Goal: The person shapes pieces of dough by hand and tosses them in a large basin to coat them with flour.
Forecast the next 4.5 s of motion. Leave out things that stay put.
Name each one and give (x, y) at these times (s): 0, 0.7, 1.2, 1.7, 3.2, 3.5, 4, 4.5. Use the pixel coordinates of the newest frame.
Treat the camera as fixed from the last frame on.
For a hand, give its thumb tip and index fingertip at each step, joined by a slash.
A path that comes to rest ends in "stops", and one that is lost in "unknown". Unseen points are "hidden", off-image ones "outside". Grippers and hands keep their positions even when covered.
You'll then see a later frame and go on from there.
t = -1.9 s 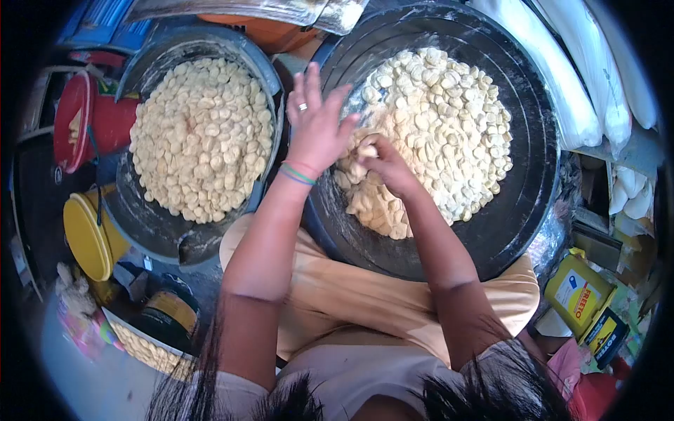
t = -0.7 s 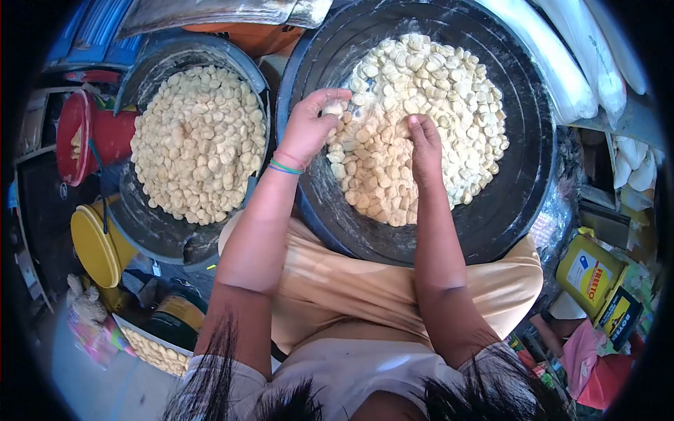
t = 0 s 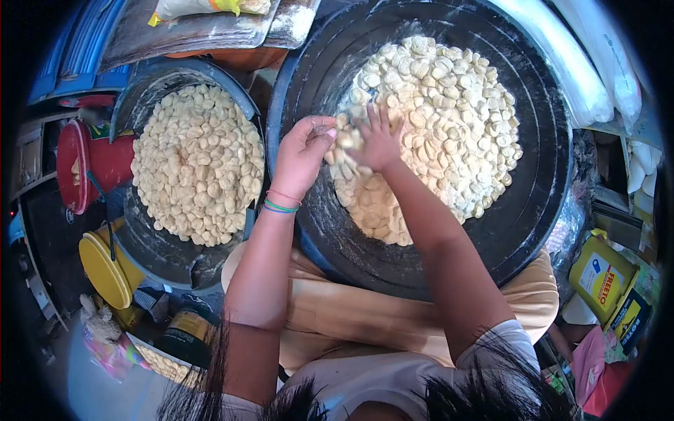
small dough piece: hidden hidden hidden hidden (370, 167) (380, 151) hidden hidden
small dough piece: hidden hidden hidden hidden hidden hidden (346, 164) (369, 157)
left hand: (332, 134)/(335, 124) (336, 135)/(336, 127) (345, 145)/(342, 135) (345, 147)/(342, 136) (370, 180)/(375, 152) (343, 158)/(349, 152) (334, 154)/(341, 140) (359, 153)/(354, 151)
right hand: (346, 146)/(359, 120) (337, 149)/(349, 131) (379, 182)/(393, 148) (357, 166)/(358, 140) (372, 178)/(373, 161) (419, 152)/(421, 143) (346, 179)/(345, 163) (364, 165)/(364, 149)

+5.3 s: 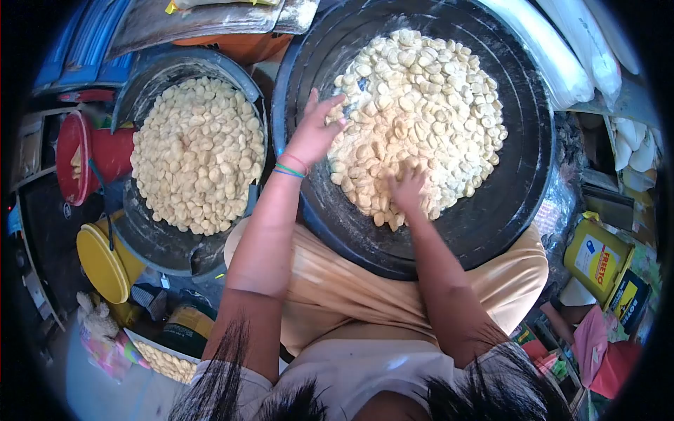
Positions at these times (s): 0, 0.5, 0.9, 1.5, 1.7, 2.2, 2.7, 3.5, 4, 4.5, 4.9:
small dough piece: hidden hidden hidden hidden hidden hidden hidden hidden (391, 170) (346, 148) hidden
left hand: (343, 122)/(344, 98) (315, 106)/(318, 91) (318, 103)/(323, 92) (321, 108)/(325, 97) (329, 114)/(333, 105) (336, 115)/(335, 105) (339, 121)/(338, 110) (355, 150)/(353, 139) (382, 175)/(380, 162) (345, 155)/(351, 144) (351, 158)/(347, 150)
right hand: (386, 176)/(406, 162) (344, 96)/(346, 79) (347, 165)/(333, 153) (362, 203)/(354, 187) (388, 191)/(381, 176) (389, 213)/(376, 194) (360, 186)/(360, 177) (382, 204)/(376, 178) (408, 188)/(408, 171) (416, 142)/(415, 130) (358, 124)/(356, 110)

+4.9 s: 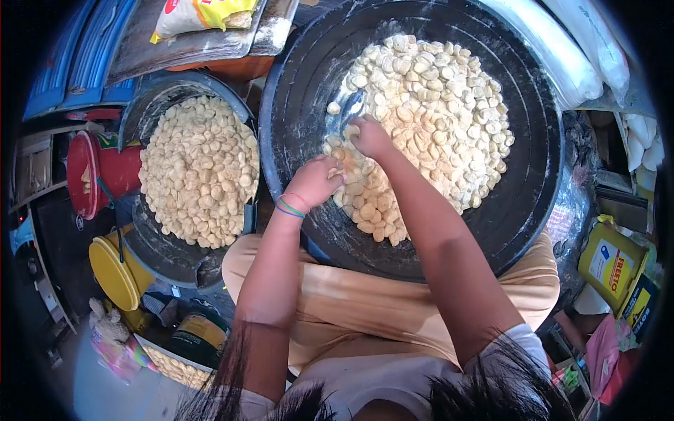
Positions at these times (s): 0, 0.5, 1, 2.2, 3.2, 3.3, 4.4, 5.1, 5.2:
handful of floured dough pieces: hidden hidden hidden (409, 230) (404, 211) (398, 207) hidden hidden hidden
left hand: (342, 176)/(340, 168) (332, 156)/(331, 143) (398, 210)/(377, 186) (406, 241)/(388, 212) (397, 233)/(389, 197) (392, 231)/(384, 191) (359, 136)/(340, 121) (374, 163)/(357, 147) (386, 198)/(372, 173)
right hand: (354, 138)/(351, 123) (334, 185)/(335, 164) (441, 195)/(443, 196) (424, 225)/(420, 211) (399, 235)/(403, 198) (395, 231)/(399, 189) (377, 226)/(381, 216) (424, 182)/(439, 176) (403, 190)/(427, 187)

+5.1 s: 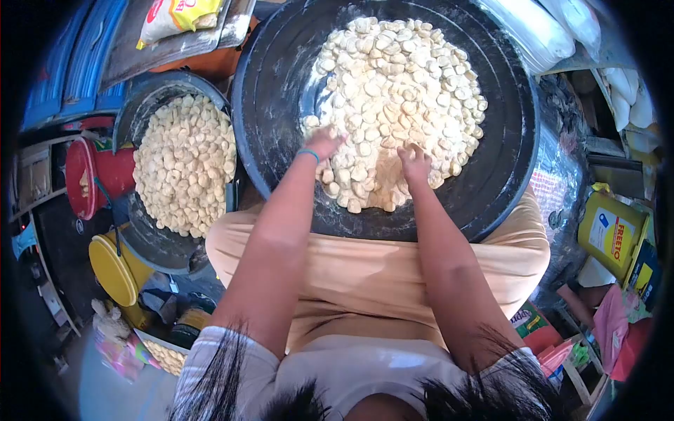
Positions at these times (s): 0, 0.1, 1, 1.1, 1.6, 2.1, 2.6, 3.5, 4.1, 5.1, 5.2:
handful of floured dough pieces: hidden hidden hidden hidden (366, 190) (376, 210) (174, 185) hidden hidden hidden hidden
heap of dough pieces and flour: hidden hidden hidden hidden hidden hidden hidden (362, 174) (369, 176) (389, 172) (393, 162)
left hand: (345, 137)/(330, 125) (360, 169)/(346, 148) (362, 214)/(362, 189) (361, 189)/(358, 154) (348, 203)/(359, 178) (351, 213)/(360, 205) (164, 193)/(151, 173) (339, 124)/(319, 111) (361, 137)/(343, 144) (382, 132)/(392, 145) (390, 109)/(402, 125)
right hand: (397, 151)/(413, 145) (378, 162)/(403, 157) (392, 198)/(386, 172) (385, 183)/(399, 159) (376, 212)/(377, 187) (391, 225)/(386, 208) (175, 213)/(177, 173) (395, 181)/(399, 178) (398, 181)/(416, 185) (425, 148)/(408, 149) (438, 132)/(416, 132)

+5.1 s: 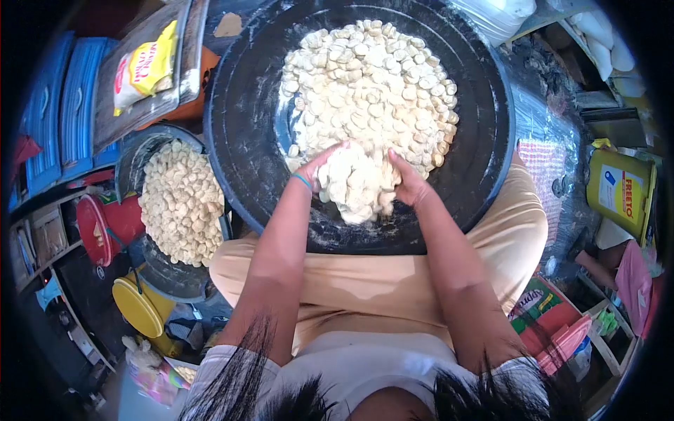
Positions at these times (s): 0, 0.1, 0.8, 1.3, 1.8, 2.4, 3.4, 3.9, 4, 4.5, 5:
clump of sticky dough pieces: hidden hidden hidden hidden (377, 122) (350, 177) (305, 230) (319, 198) (312, 201) (308, 209) (327, 215)
left hand: (345, 143)/(360, 153) (340, 123)/(359, 133) (326, 135)/(315, 135) (386, 143)/(375, 99) (374, 128)/(372, 111) (306, 168)/(342, 134) (280, 230)/(314, 172) (316, 182)/(325, 161) (305, 184)/(320, 166) (286, 185)/(314, 174) (320, 184)/(337, 174)
right hand: (388, 150)/(376, 153) (390, 134)/(374, 137) (447, 181)/(447, 143) (429, 209)/(416, 172) (437, 181)/(428, 145) (379, 181)/(367, 144) (421, 133)/(404, 99) (368, 118)/(366, 111) (376, 108)/(372, 98) (459, 63)/(444, 56) (333, 193)/(329, 169)

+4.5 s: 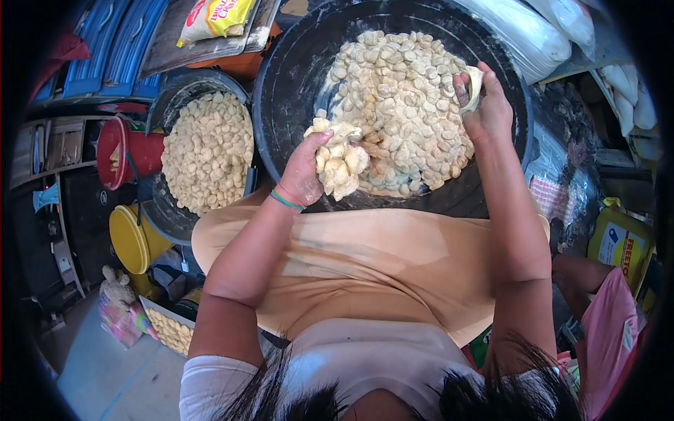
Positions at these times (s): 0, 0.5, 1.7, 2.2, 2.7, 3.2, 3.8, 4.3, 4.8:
clump of sticky dough pieces: (339, 158) (356, 164) (357, 132) (352, 128) (351, 119) (341, 125) (328, 115) (346, 123) (343, 113)
left hand: (327, 131)/(351, 131) (356, 136)/(371, 137) (361, 140)/(370, 116) (359, 151)/(363, 113) (361, 121)/(360, 105) (350, 110)/(351, 106) (327, 97)/(333, 95) (348, 123)/(356, 107) (358, 127)/(352, 97)
right hand: (488, 74)/(478, 66) (368, 141)/(368, 124) (392, 126)/(387, 112) (438, 87)/(433, 77) (385, 128)/(380, 112) (412, 91)/(421, 74) (412, 88)/(416, 87) (383, 128)/(382, 100) (424, 94)/(425, 82)

